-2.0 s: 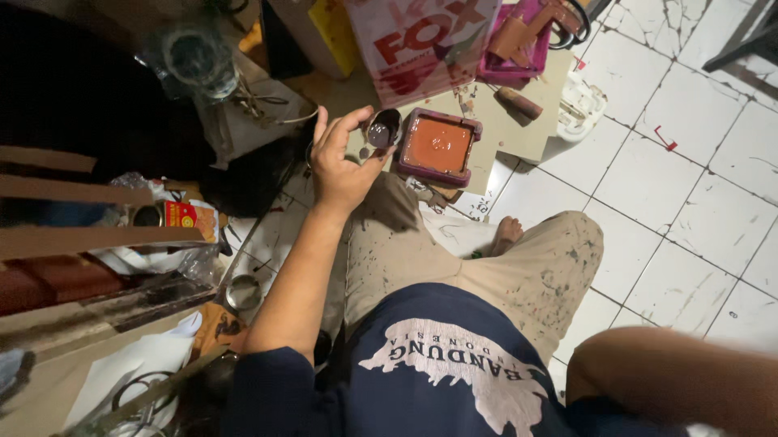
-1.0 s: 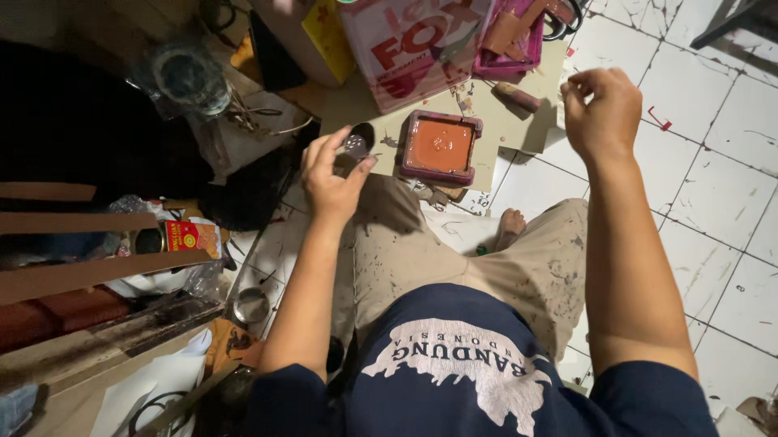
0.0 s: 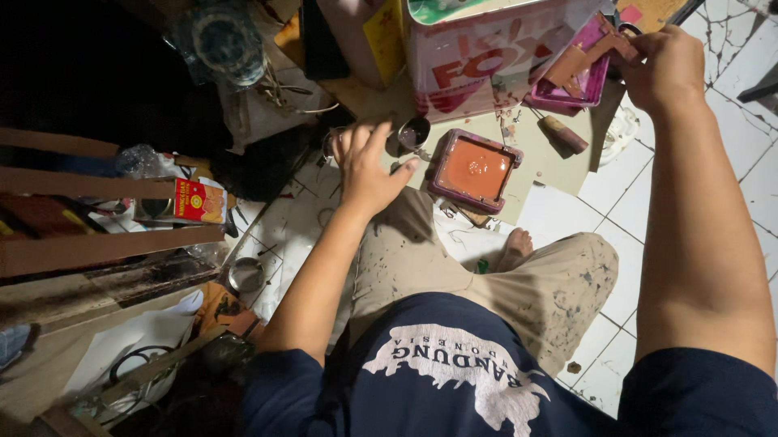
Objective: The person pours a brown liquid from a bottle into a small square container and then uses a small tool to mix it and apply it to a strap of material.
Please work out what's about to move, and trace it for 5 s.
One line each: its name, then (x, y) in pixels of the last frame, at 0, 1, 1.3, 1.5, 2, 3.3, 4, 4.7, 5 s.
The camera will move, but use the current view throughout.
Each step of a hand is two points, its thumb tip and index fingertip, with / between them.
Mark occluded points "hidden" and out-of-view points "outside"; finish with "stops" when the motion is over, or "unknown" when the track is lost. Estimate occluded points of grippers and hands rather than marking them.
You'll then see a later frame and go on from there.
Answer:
black-handled scissors: (627, 33) (669, 44) (705, 92) (616, 209) (370, 255) (359, 214) (360, 205) (347, 208) (354, 201)
left hand: (414, 169)/(393, 132) (353, 160)/(349, 148) (351, 161)/(347, 146) (350, 159)/(348, 147) (351, 157)/(348, 148) (352, 159)/(351, 150) (349, 155)/(351, 149) (354, 146)/(358, 152) (354, 146)/(359, 153)
right hand: (605, 51)/(620, 57) (671, 73)/(673, 51) (687, 129)/(697, 115) (603, 241)/(622, 254) (385, 270)/(395, 277) (376, 226)/(389, 241) (372, 220)/(391, 235) (361, 213)/(379, 229) (364, 211)/(381, 224)

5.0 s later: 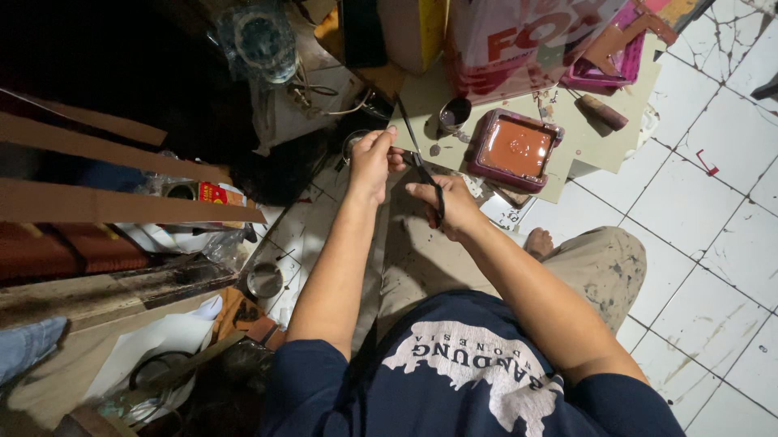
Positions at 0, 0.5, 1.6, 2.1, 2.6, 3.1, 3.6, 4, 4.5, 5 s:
black-handled scissors: (421, 166) (415, 170) (454, 241) (462, 249) (454, 234) (457, 230) (447, 233) (442, 228) (450, 229) (456, 232)
small cardboard strip: hidden (390, 130) (427, 193) (438, 198) (430, 188) (429, 192) (424, 204) (420, 202) (428, 208) (432, 212)
left hand: (395, 134)/(398, 142) (387, 135)/(389, 140) (436, 197)/(429, 190) (445, 202)/(438, 196) (436, 200)/(431, 197) (442, 208)/(435, 206) (434, 213)/(428, 214) (425, 211)/(422, 211) (436, 214)/(432, 209) (434, 220)/(432, 209)
right hand: (409, 194)/(426, 207) (403, 204)/(419, 216) (442, 267)/(443, 248) (444, 277)/(447, 251) (450, 266)/(457, 266) (448, 262)/(455, 264) (437, 267)/(443, 266) (439, 268)/(448, 271) (445, 273)/(447, 261) (451, 276)/(453, 265)

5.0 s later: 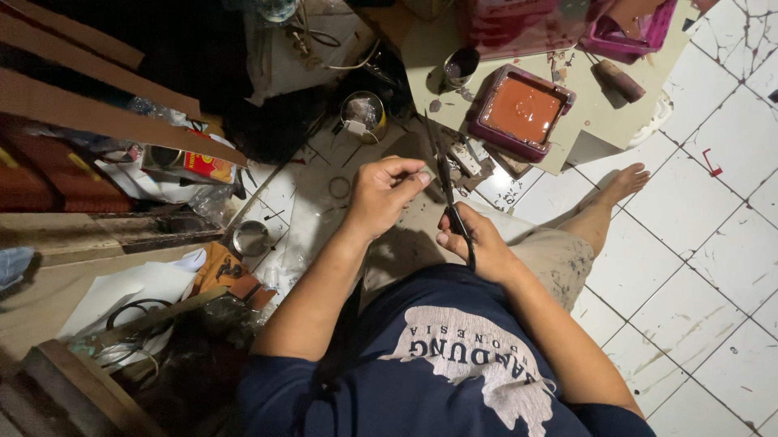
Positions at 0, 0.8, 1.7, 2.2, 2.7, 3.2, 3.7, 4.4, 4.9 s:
small metal cup of dark dye: (459, 67) (459, 67) (459, 67) (459, 67) (459, 67) (459, 67) (462, 72) (510, 103) (538, 96)
black-handled scissors: (449, 194) (501, 211) outside outside outside stops
small cardboard strip: (425, 175) (424, 169) (417, 158) (445, 138) (449, 132) (573, 155) (586, 119) (556, 88) (573, 102)
left hand: (427, 183)/(426, 171) (420, 189)/(420, 172) (417, 158)/(412, 141) (436, 140)/(427, 127) (436, 139)/(426, 129) (546, 166)/(531, 152) (470, 115)/(450, 70) (520, 117)/(528, 76) (533, 108)/(545, 79)
right hand: (438, 245)/(442, 235) (483, 239)/(492, 239) (705, 13)/outside (722, 12)/outside unknown

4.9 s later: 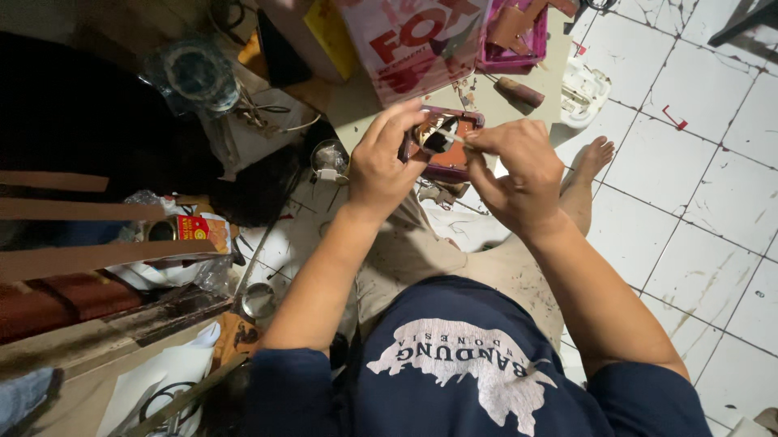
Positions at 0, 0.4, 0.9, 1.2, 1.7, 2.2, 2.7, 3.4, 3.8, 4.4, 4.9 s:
small metal cup of dark dye: (430, 134) (438, 135) (443, 138) (442, 138) (440, 129) (439, 127) (445, 126) (434, 121) (431, 120) stops
left hand: (433, 143)/(428, 120) (442, 139)/(437, 121) (435, 130)/(440, 122) (423, 130)/(444, 124) (434, 154)/(444, 114) (426, 140)/(440, 110) (429, 138)/(440, 105) (423, 133)/(431, 100) (420, 133)/(427, 101) (416, 137)/(421, 105) (422, 141)/(423, 109)
right hand: (471, 149)/(466, 147) (478, 153)/(469, 154) (473, 158)/(469, 158) (473, 162)/(469, 159) (471, 153)/(466, 149) (472, 146)/(470, 142) (472, 148)/(469, 150) (471, 156)/(476, 161) (479, 157)/(477, 164) (485, 159)/(481, 165) (494, 158)/(484, 163)

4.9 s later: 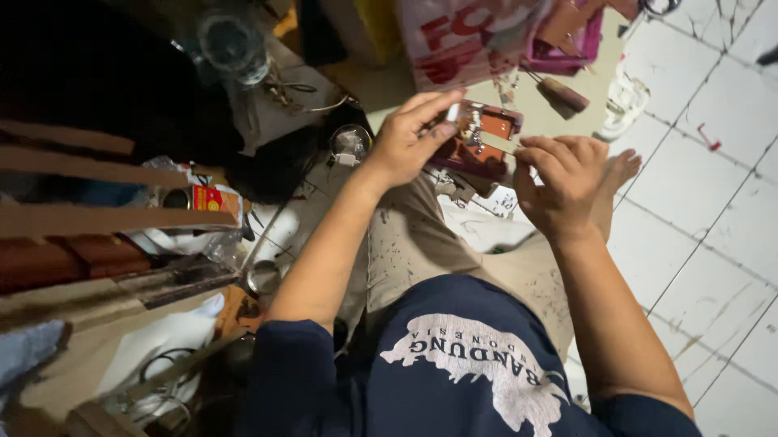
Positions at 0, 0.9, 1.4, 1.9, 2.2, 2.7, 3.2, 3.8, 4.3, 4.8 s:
small metal cup of dark dye: (464, 119) (421, 85) (552, 116) (559, 145) (387, 132) (396, 134) (403, 133) (397, 136) (394, 138) (375, 153)
small cardboard strip: (498, 143) hidden hidden hidden (547, 129) (540, 140) (551, 127) (529, 122) (565, 161) (632, 144)
left hand: (455, 135)/(460, 101) (444, 93)/(414, 56) (570, 133)/(565, 99) (577, 162)/(578, 116) (400, 145)/(378, 124) (403, 156)/(384, 128) (412, 157)/(392, 129) (411, 159)/(390, 131) (410, 162)/(389, 132) (386, 174)/(368, 145)
right hand: (529, 160)/(519, 164) (563, 113)/(546, 100) unknown

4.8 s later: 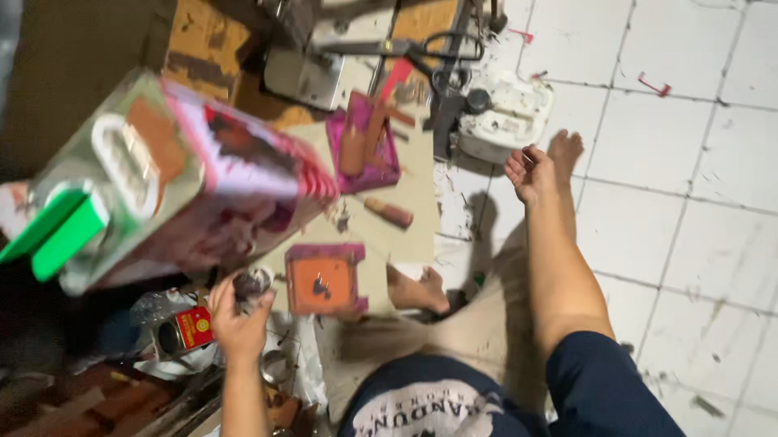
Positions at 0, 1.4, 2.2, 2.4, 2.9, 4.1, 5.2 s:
small metal cup of dark dye: (252, 286) (262, 286) (269, 285) stops
small cardboard strip: (530, 155) (576, 233) (589, 354) (561, 360) (575, 350) (583, 347) (600, 343)
white plastic jerrycan: (503, 115) (575, 239) (600, 396) (585, 405) (588, 390) (584, 384) (603, 380)
black screw cap: (478, 102) (525, 253) (531, 364) (504, 400) (520, 362) (492, 379) (203, 296)
left hand: (272, 299)/(244, 280) (284, 300)/(258, 282) (372, 433)/(358, 413) (510, 399)/(527, 382) (549, 384)/(518, 331) (512, 417)/(499, 359) (270, 331)/(226, 302)
right hand: (531, 147)/(524, 152) (653, 212)/(636, 216) (671, 359)/(670, 369) (639, 360)/(644, 372) (630, 346)/(635, 357) (650, 349)/(654, 361) (683, 347)/(684, 359)

